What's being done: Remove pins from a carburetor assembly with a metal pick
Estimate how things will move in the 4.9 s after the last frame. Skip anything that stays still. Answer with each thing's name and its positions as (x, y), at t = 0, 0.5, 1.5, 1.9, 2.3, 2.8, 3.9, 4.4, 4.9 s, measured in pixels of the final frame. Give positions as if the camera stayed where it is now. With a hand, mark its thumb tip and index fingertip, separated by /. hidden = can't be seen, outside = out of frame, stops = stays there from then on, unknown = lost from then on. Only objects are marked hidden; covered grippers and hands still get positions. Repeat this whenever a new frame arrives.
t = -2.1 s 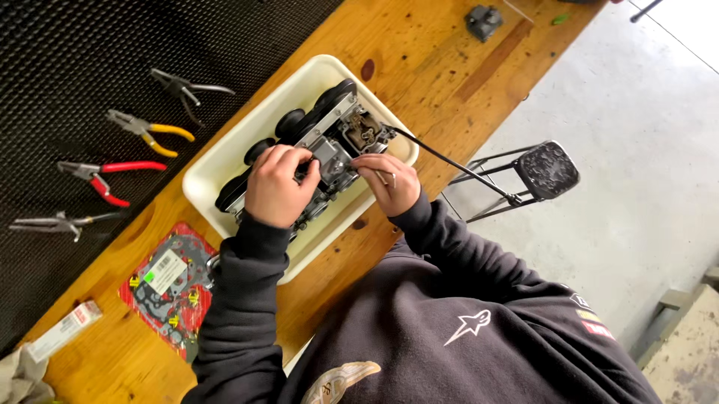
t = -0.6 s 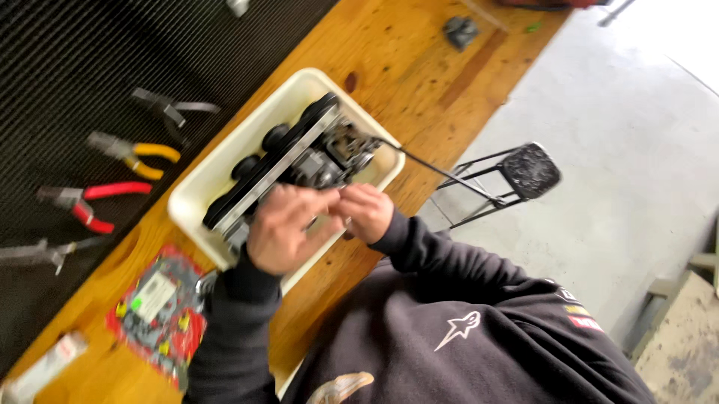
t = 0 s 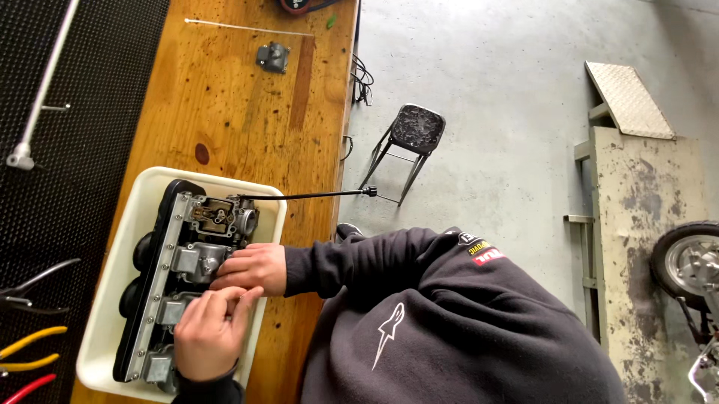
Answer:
thin metal pick (hex key): hidden (245, 300) (242, 298) (241, 298) hidden hidden (170, 277) (162, 260) (167, 257)
left hand: (260, 294)/(245, 297) (244, 302)/(260, 286) (249, 280)/(239, 294) (248, 304)/(247, 290) (233, 286)/(245, 297) (242, 289)/(234, 304) (144, 293)/(173, 285) (159, 265)/(184, 268) (166, 263)/(189, 270)
right hand: (231, 292)/(213, 287) (237, 284)/(219, 284) (230, 286)/(221, 279) (237, 287)/(224, 277) (236, 281)/(225, 276) (226, 286)/(224, 276) (222, 284)/(226, 271) (221, 270)/(225, 261) (218, 271)/(222, 261)

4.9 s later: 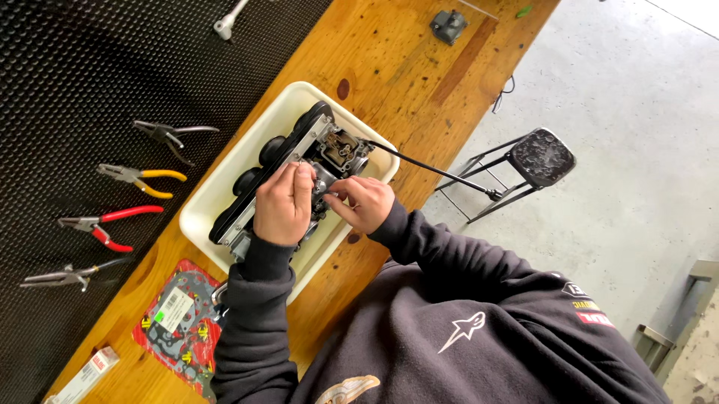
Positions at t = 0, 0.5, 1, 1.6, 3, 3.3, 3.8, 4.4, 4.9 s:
thin metal pick (hex key): (302, 163) hidden hidden hidden hidden (303, 159) (299, 159) (305, 179) (311, 198)
left hand: (301, 167)/(311, 183) (324, 173)/(338, 176) (325, 164)/(328, 181) (343, 170)/(336, 168) (325, 164)/(323, 161) (302, 160)/(305, 156) (314, 161)/(309, 164) (332, 171)/(329, 169) (327, 180)/(317, 181)
right hand: (325, 195)/(331, 189) (329, 187)/(331, 176) (317, 200)/(323, 169) (313, 206)/(327, 167) (309, 207)/(323, 170) (309, 204)/(324, 166) (311, 202)/(325, 165) (317, 203)/(326, 167) (316, 208)/(331, 165)

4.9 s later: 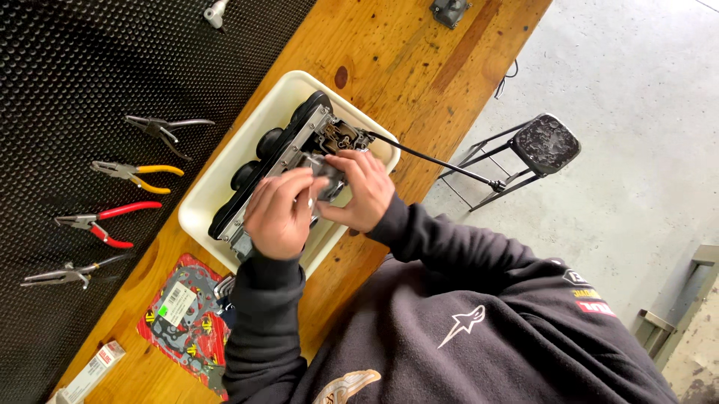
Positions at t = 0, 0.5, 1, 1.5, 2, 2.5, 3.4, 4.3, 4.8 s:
gray metal float bowl cover: (325, 177) (407, 117) (433, 56) (417, 40) (406, 52) stops
thin metal pick (hex key): (310, 198) (333, 276) (351, 279) (349, 272) (324, 281) (299, 291) hidden hidden hidden
left hand: (326, 178)/(316, 180) (354, 263)/(345, 262) (368, 279)/(363, 274) (363, 270)/(358, 265) (359, 275)/(357, 269) (306, 279)/(307, 262) (296, 269)/(296, 251) (294, 253)/(295, 243) (295, 262)/(298, 252)
right hand: (316, 205)/(330, 161) (427, 153)/(446, 94) (435, 74)/(450, 44) (422, 58)/(434, 25) (423, 62)/(438, 19) (475, 192)/(480, 188) (307, 285)/(297, 281) (306, 268)/(299, 260) (303, 287)/(295, 271)

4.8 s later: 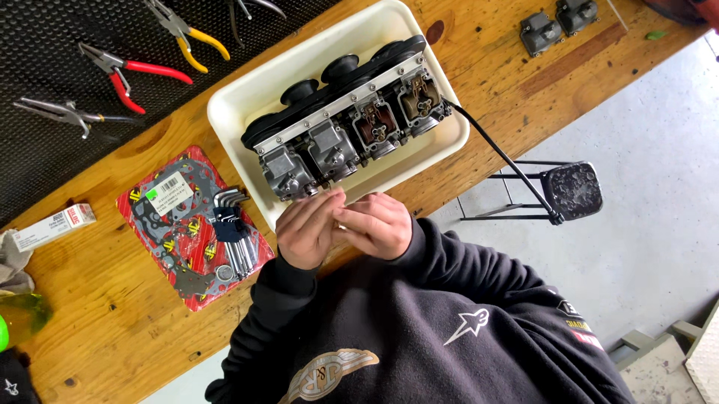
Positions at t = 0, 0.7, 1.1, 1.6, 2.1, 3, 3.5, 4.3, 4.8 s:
thin metal pick (hex key): hidden (326, 201) (325, 202) (325, 202) (325, 193) (324, 176) (333, 176) hidden hidden
left hand: (336, 203)/(345, 194) (322, 212)/(323, 208) (320, 214)/(322, 212) (322, 212)/(320, 212) (320, 165)/(276, 121) (292, 140)/(289, 114) (294, 146)/(289, 122) (304, 164)/(295, 137) (326, 134)/(328, 126)
right hand: (335, 232)/(335, 213) (335, 189)/(330, 193) (330, 189)/(329, 196) (323, 187)/(323, 194) (331, 176)/(319, 200) (332, 157)/(324, 187) (332, 183)/(344, 183) (361, 130)/(360, 122) (357, 129)/(356, 122)

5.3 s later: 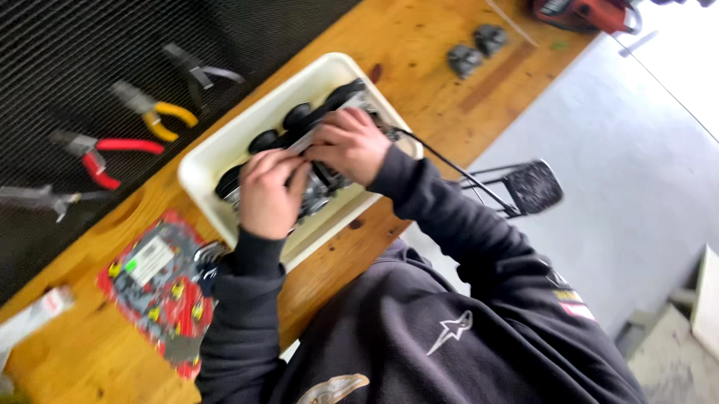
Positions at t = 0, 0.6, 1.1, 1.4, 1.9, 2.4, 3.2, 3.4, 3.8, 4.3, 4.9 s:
thin metal pick (hex key): hidden hidden hidden (319, 157) (325, 138) (322, 139) (317, 138) (315, 139) hidden hidden hidden
left hand: (311, 168)/(307, 163) (311, 172)/(309, 171) (308, 169)/(307, 170) (305, 167)/(308, 166) (309, 172)/(307, 167) (316, 185)/(289, 122) (317, 184)/(295, 123) (318, 185)/(295, 122) (316, 179)/(282, 116) (268, 168)/(263, 151) (321, 218)/(284, 152)
right hand: (311, 152)/(310, 152) (335, 151)/(358, 124) (314, 159)/(332, 153) (319, 151)/(336, 145) (303, 158)/(329, 137) (303, 161)/(324, 132) (302, 157)/(324, 116) (302, 157)/(321, 111) (287, 168)/(274, 149) (351, 182)/(344, 172) (370, 199)/(367, 195)

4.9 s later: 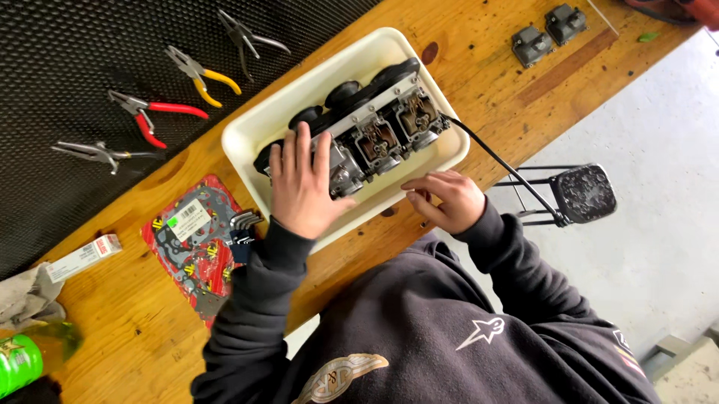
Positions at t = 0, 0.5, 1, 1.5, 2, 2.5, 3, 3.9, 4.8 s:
four-carburetor assembly: (348, 135) (341, 123) (346, 119) (340, 112) (280, 112) (308, 97) (343, 123) (340, 138) (317, 123)
thin metal pick (hex key): hidden hidden hidden hidden hidden hidden (536, 116) (428, 256) (337, 147)
left hand: (355, 204)/(326, 133) (343, 167)/(301, 89) (343, 168)/(312, 93) (313, 175)/(333, 95) (309, 190)/(187, 116) (317, 179)/(242, 107) (337, 185)/(309, 117) (353, 194)/(325, 117) (322, 162)/(313, 124)
right hand: (409, 193)/(406, 188) (412, 179)/(413, 170) (410, 172)/(411, 167) (414, 174)/(412, 165) (380, 90)/(372, 75) (384, 72)/(388, 71) (516, 148)/(525, 152) (473, 270)/(470, 272) (345, 154)/(351, 151)

